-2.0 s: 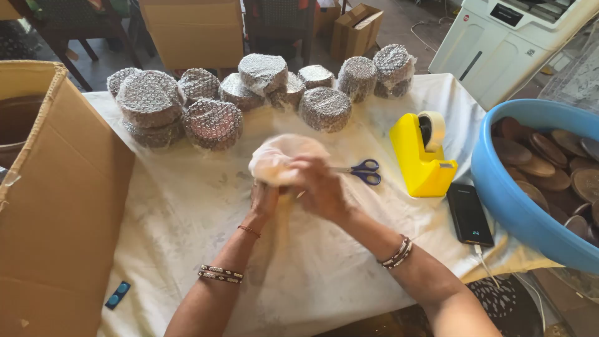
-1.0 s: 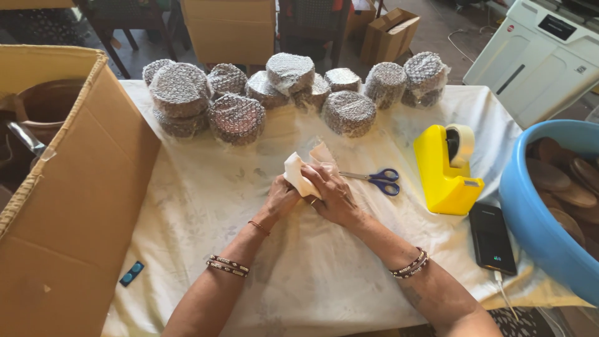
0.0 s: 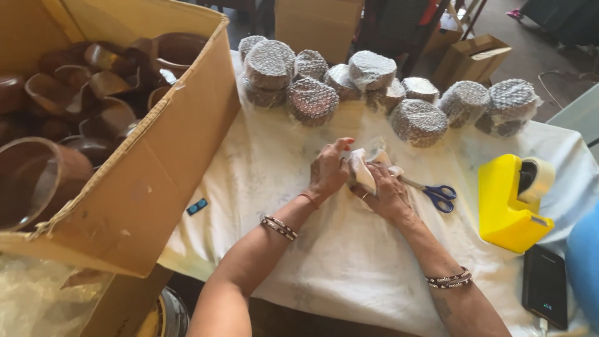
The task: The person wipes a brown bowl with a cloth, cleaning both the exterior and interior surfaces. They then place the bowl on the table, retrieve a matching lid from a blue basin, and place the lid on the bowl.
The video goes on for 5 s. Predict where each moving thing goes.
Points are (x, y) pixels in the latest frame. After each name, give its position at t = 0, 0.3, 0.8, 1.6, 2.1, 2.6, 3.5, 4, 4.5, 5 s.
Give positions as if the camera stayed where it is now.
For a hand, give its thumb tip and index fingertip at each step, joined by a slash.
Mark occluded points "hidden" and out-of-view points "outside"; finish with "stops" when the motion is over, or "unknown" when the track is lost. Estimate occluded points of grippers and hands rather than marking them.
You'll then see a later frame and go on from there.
white cloth: (365, 168) (372, 162) (366, 168) (365, 168) (367, 169) (364, 165) (413, 154) (393, 161) (385, 174) (385, 174)
brown wooden bowl: (37, 183) (37, 183) (37, 183) (46, 177) (43, 131) (170, 147) (358, 171) (373, 169) (376, 168) (377, 161)
left hand: (343, 160)/(351, 140) (365, 180)/(380, 163) (99, 122)/(103, 82) (32, 156)/(22, 139) (2, 116)/outside unknown
right hand: (354, 190)/(365, 161) (365, 184)/(373, 163) (360, 185)/(367, 163) (359, 186)/(366, 163) (359, 185)/(367, 163) (357, 182)/(365, 162) (400, 163)/(416, 153) (365, 175)/(367, 161) (349, 192)/(360, 176) (363, 179)/(375, 157)

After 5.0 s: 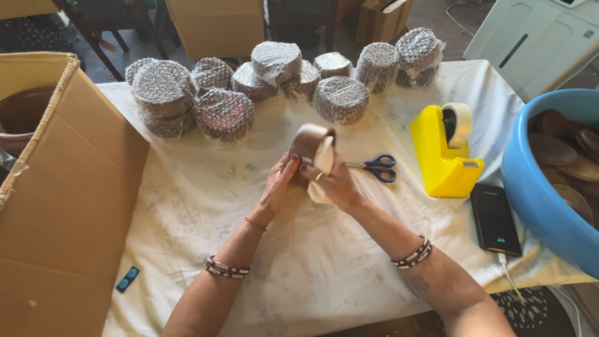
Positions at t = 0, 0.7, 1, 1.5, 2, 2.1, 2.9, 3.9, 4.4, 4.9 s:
white cloth: (322, 166) (317, 175) (309, 179) (320, 175) (312, 178) (311, 175) (313, 173) (313, 176) (321, 171) (352, 154)
right hand: (302, 179)/(307, 151) (303, 192)/(304, 169) (302, 199)/(304, 175) (299, 188)/(302, 163) (300, 191)/(308, 162) (302, 196)/(306, 173) (304, 191)/(305, 168) (302, 195)/(305, 164) (306, 184)/(306, 158) (354, 164)/(349, 154)

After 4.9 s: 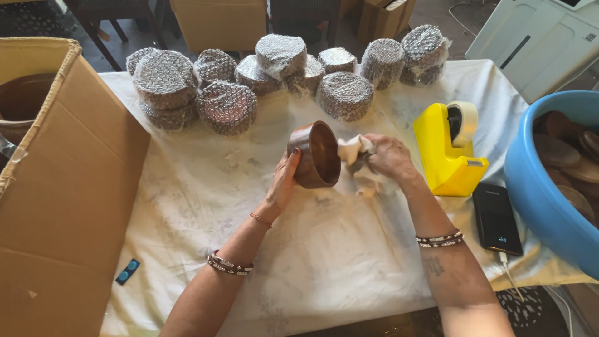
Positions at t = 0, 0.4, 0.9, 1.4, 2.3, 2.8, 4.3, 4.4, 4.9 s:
white cloth: (355, 152) (328, 132) (347, 144) (345, 167) (349, 151) (364, 144) (311, 147) (319, 146) (347, 139)
brown wooden bowl: (314, 155) (313, 160) (311, 152) (314, 181) (366, 260) (311, 156) (324, 184) (316, 186) (348, 167)
left hand: (294, 151)/(304, 140) (295, 152)/(303, 139) (295, 154)/(302, 140) (278, 143)/(303, 147) (354, 234)/(365, 216) (310, 165)/(303, 160) (337, 204)/(334, 169) (329, 197)/(328, 175) (322, 190)/(333, 166)
right hand: (357, 161)/(352, 152) (330, 154)/(344, 135) (310, 190)/(320, 154) (333, 160)/(320, 155) (345, 138)/(345, 140) (368, 128)/(367, 129) (325, 168)/(321, 151) (313, 178)/(309, 161) (369, 124)/(356, 125)

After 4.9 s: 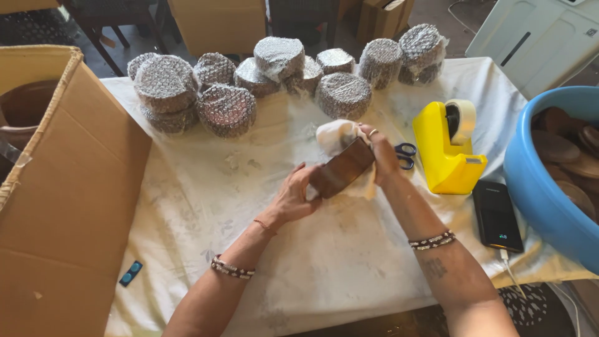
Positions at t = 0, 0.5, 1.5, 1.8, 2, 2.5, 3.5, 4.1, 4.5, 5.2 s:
white cloth: (341, 140) (323, 141) (325, 134) (339, 131) (311, 140) (321, 131) (339, 127) (311, 142) (341, 135) (337, 131)
brown wooden bowl: (342, 168) (313, 183) (323, 172) (320, 164) (302, 175) (315, 168) (345, 166) (318, 185) (336, 158) (328, 161)
left hand: (317, 192)/(327, 168) (324, 185)/(311, 158) (333, 189)/(315, 171) (321, 176)/(311, 161) (286, 160)/(299, 154) (286, 155)/(300, 149) (326, 188)/(325, 172) (322, 178)/(305, 154) (332, 183)/(306, 152) (332, 182)/(312, 158)
right hand: (362, 125)/(349, 126) (309, 168)/(311, 152) (340, 146)/(335, 135) (351, 137)/(343, 132) (306, 181)/(299, 156) (329, 144)/(326, 127) (361, 126)/(353, 124) (310, 168)/(310, 151) (361, 129)/(351, 126) (351, 134)/(342, 131)

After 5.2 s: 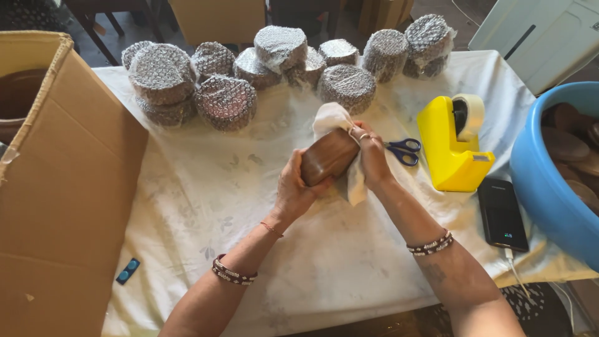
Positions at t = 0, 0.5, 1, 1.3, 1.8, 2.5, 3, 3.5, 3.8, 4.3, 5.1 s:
white cloth: (339, 126) (313, 151) (344, 135) (354, 151) (331, 154) (339, 175) (333, 146) (344, 156) (329, 138) (328, 138) (342, 133)
brown wooden bowl: (329, 157) (327, 165) (328, 169) (323, 164) (309, 166) (330, 155) (315, 163) (324, 160) (322, 174) (321, 173) (322, 159)
left hand: (333, 179)/(314, 155) (291, 157)/(305, 151) (314, 165)/(311, 152) (312, 160)/(300, 140) (301, 159)/(292, 126) (306, 159)/(303, 136) (309, 159)/(295, 136) (327, 173)/(303, 136) (333, 179)/(312, 153) (329, 177)/(310, 143) (327, 174)/(304, 142)
right hand: (354, 130)/(344, 127) (295, 191)/(287, 164) (355, 126)/(340, 131) (352, 127)/(336, 131) (322, 168)/(313, 142) (331, 159)/(333, 140) (332, 157)/(333, 142) (347, 153)/(344, 132) (345, 155)/(333, 132) (345, 154)/(334, 132) (347, 154)/(344, 129)

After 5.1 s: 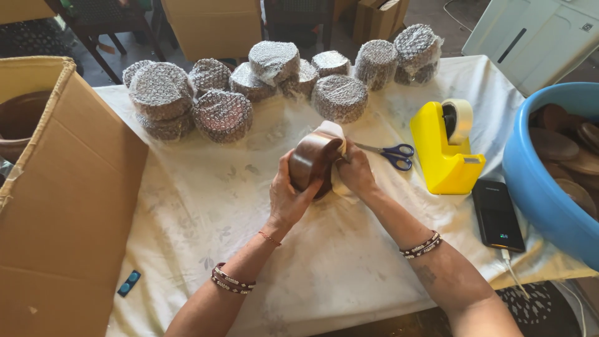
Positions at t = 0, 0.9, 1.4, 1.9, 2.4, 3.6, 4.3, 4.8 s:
white cloth: (334, 139) (332, 133) (336, 134) (336, 132) (334, 152) (323, 149) (331, 147) (333, 202)
brown wooden bowl: (314, 165) (313, 164) (314, 162) (313, 162) (305, 163) (304, 155) (305, 154) (307, 172)
left hand: (321, 179)/(297, 148) (318, 178)/(298, 150) (318, 178)/(301, 151) (319, 178)/(301, 152) (303, 167)/(289, 150) (298, 159)/(284, 141) (303, 161)/(287, 139) (285, 160)/(293, 140)
right hand: (340, 159)/(336, 135) (341, 156)/(337, 130) (341, 157)/(335, 134) (344, 157)/(340, 131) (327, 156)/(332, 137) (295, 198)/(303, 149) (307, 194)/(312, 150) (308, 190)/(299, 162)

